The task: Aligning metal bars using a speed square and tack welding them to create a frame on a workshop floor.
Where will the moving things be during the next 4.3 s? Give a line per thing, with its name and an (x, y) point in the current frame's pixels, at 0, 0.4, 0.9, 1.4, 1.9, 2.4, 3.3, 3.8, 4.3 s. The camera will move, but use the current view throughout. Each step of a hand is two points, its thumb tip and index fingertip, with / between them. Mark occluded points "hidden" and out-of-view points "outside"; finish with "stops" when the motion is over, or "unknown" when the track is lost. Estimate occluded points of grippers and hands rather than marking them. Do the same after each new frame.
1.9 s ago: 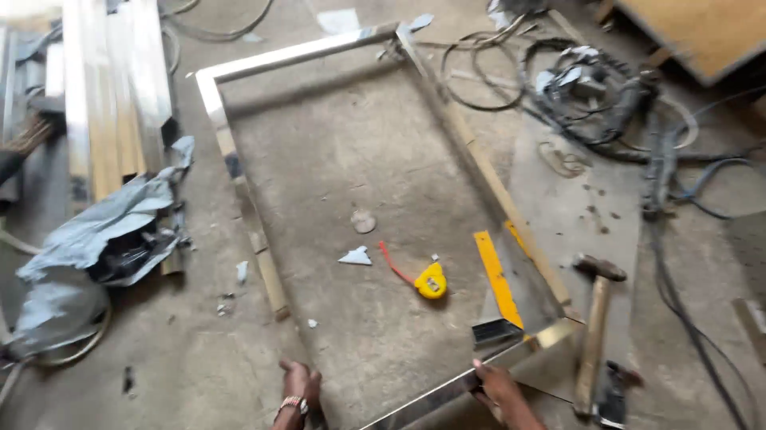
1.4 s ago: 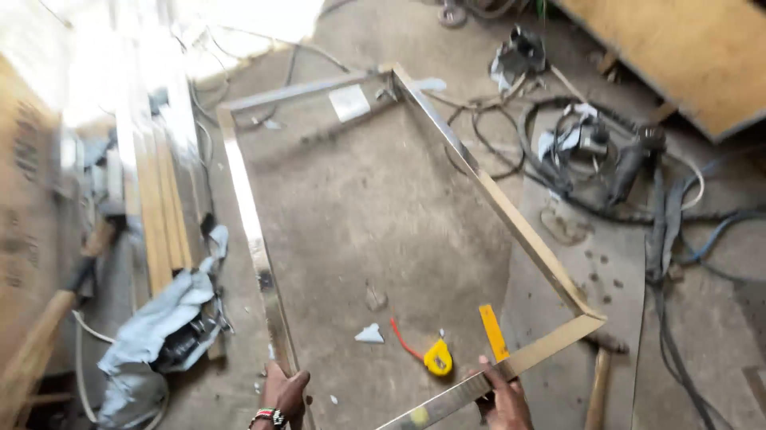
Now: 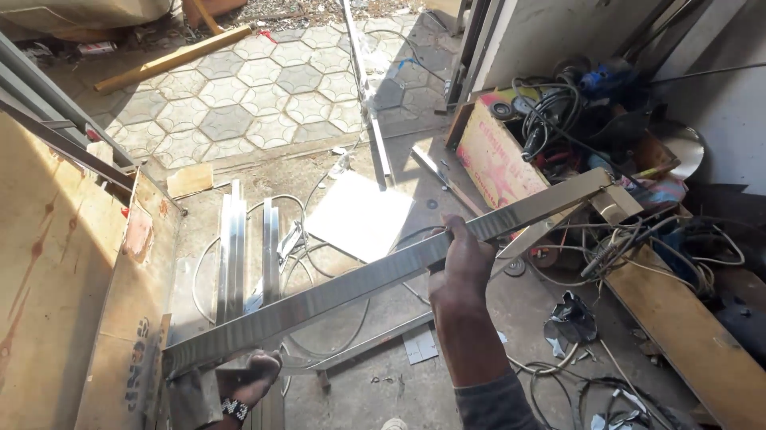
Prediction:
rectangular metal frame: (383, 293) (378, 205) (387, 184) (380, 209) stops
pair of shiny mitred metal bars: hidden hidden hidden hidden hidden hidden (235, 396) (249, 399) outside
left hand: (263, 279)/(278, 286) (268, 187)/(279, 194) (325, 207)/(324, 214) (356, 263)/(347, 269) (350, 282)/(352, 283) (321, 324)/(324, 323) outside outside outside/(260, 426)
right hand: (445, 218)/(474, 229) (449, 77)/(472, 89) (422, 184)/(428, 193) (426, 239)/(428, 244) (388, 288)/(385, 291) (357, 303)/(355, 306) (259, 347)/(260, 348) (243, 358)/(237, 344) (217, 395)/(216, 381)

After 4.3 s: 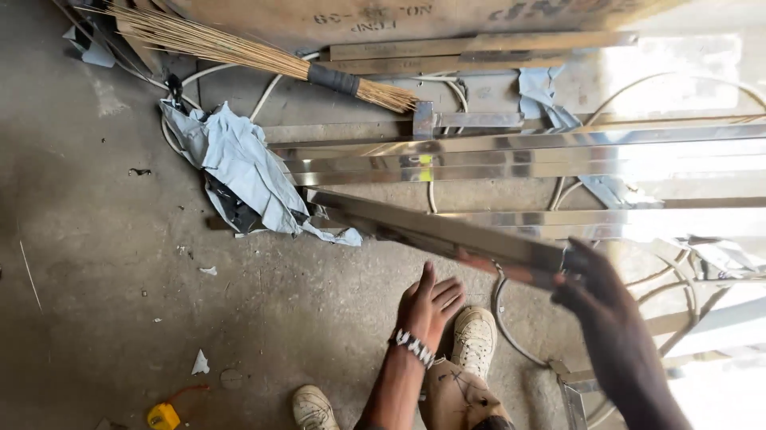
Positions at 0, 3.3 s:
pair of shiny mitred metal bars: (443, 235) (597, 404)
left hand: (429, 266)/(438, 271) outside
right hand: (558, 282)/(572, 242) outside

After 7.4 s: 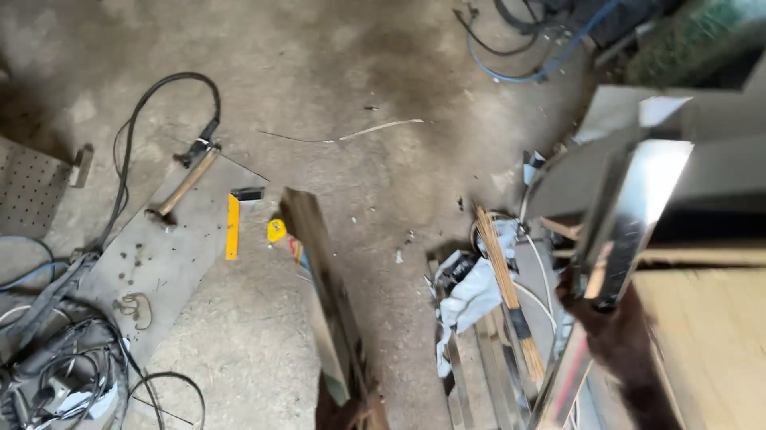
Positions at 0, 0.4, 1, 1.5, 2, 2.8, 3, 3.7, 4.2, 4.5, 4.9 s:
pair of shiny mitred metal bars: (332, 317) (155, 226) (212, 226) (237, 226) (311, 194) (335, 226) (333, 235) (316, 232) (315, 228) stops
shiny mitred metal bar: (610, 257) (407, 106) (287, 20) (181, 46) (255, 123) (287, 208) (284, 204) stops
shiny mitred metal bar: (595, 260) (386, 115) (274, 18) (169, 42) (254, 117) (293, 203) (291, 199) (291, 199) (288, 197) stops
left hand: (365, 406)/(347, 354) (183, 253)/(183, 240) unknown
right hand: (566, 294)/(573, 276) (346, 120)/(368, 82) outside (118, 19)/(81, 15) (231, 113)/(205, 125) (301, 212)/(281, 224) (285, 214)/(272, 220) (264, 179)/(262, 188) (286, 181)/(274, 195) (288, 173)/(276, 192) (293, 175)/(279, 192)

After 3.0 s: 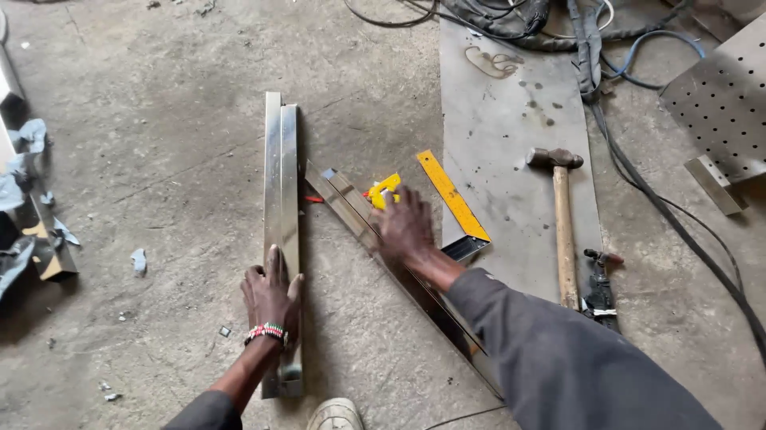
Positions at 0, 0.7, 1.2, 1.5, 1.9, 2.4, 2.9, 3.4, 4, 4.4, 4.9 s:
pair of shiny mitred metal bars: (283, 239) (303, 220) (308, 226) (305, 232) (308, 228) (314, 226) (308, 225) (304, 227) (299, 230) (299, 230) (281, 245)
shiny mitred metal bar: (413, 269) (413, 269) (423, 270) (425, 279) (421, 275) (411, 269) (409, 263) (409, 263) (409, 263) (409, 263) (413, 271)
shiny mitred metal bar: (399, 275) (399, 275) (406, 278) (409, 291) (404, 286) (393, 273) (388, 266) (388, 266) (388, 266) (394, 269) (312, 251)
yellow tape measure: (385, 192) (385, 192) (385, 192) (385, 192) (385, 192) (385, 192) (385, 192) (390, 210) outside outside outside
left hand: (299, 283)/(272, 252) (358, 295)/(312, 268) (356, 304)/(321, 270) (348, 312)/(315, 274) (361, 308)/(322, 267) (361, 308)/(352, 273) (361, 334)/(397, 304) (386, 327)/(384, 315) (396, 307)/(394, 294) (419, 330)/(428, 308) (334, 290)/(290, 255)
right hand: (368, 218)/(387, 200) (455, 275)/(446, 255) (408, 287)/(417, 253) (412, 303)/(413, 255) (403, 307)/(404, 256) (387, 269)/(396, 240) (412, 214)/(391, 186) (393, 224)/(389, 194) outside (562, 428)/(575, 403) (435, 360)/(448, 337)

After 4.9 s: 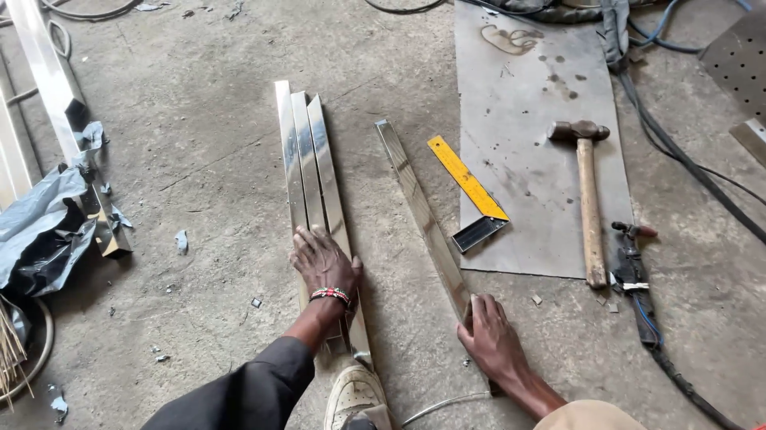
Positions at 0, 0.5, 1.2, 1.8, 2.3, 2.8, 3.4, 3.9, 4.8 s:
pair of shiny mitred metal bars: (306, 215) (249, 210) (175, 270) stops
shiny mitred metal bar: (436, 245) (454, 232) (424, 200) (370, 241) (367, 246) (356, 226) (363, 206) (397, 208) (397, 208)
shiny mitred metal bar: (336, 225) (270, 217) (188, 263) (188, 263) (188, 263) (188, 263) (188, 263) (188, 263) (199, 267)
left hand: (357, 260)/(315, 225) (275, 255)/(230, 221) (240, 278)/(219, 236) (337, 253)/(335, 241) (399, 238)/(404, 224) (390, 209)/(389, 207) (378, 238)/(388, 222) (538, 367)/(527, 353) (208, 418)/outside
right hand: (456, 325)/(469, 303) (499, 302)/(507, 291) (506, 261)/(513, 244) (500, 264)/(489, 255) (564, 328)/(569, 315) (555, 314)/(562, 302) (575, 325)/(579, 314) (608, 354)/(613, 338) unknown

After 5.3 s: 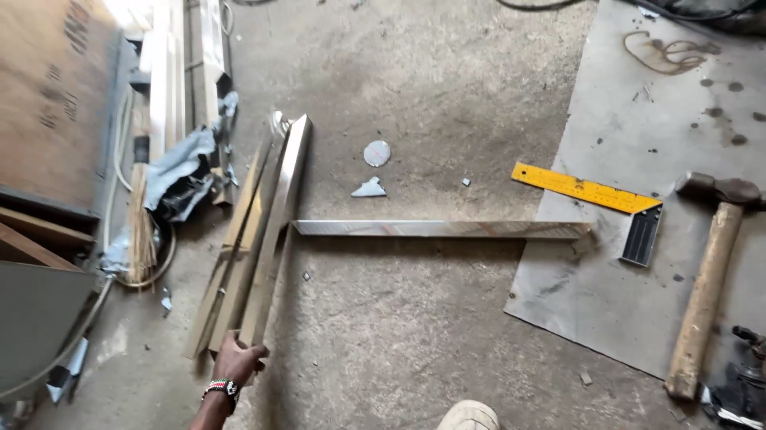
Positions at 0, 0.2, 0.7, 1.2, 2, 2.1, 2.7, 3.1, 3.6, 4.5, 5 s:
shiny mitred metal bar: (274, 234) (276, 245) (490, 251) (670, 399) (600, 330) (602, 327) (606, 326) stops
left hand: (264, 351)/(251, 350) (283, 352)/(272, 345) outside (519, 370)/(528, 353) (447, 236)/(468, 226) (443, 238)/(467, 225) (443, 237)/(469, 224) (443, 237)/(469, 224) (444, 235)/(470, 224) (460, 232)/(487, 215) (487, 245)/(522, 217)

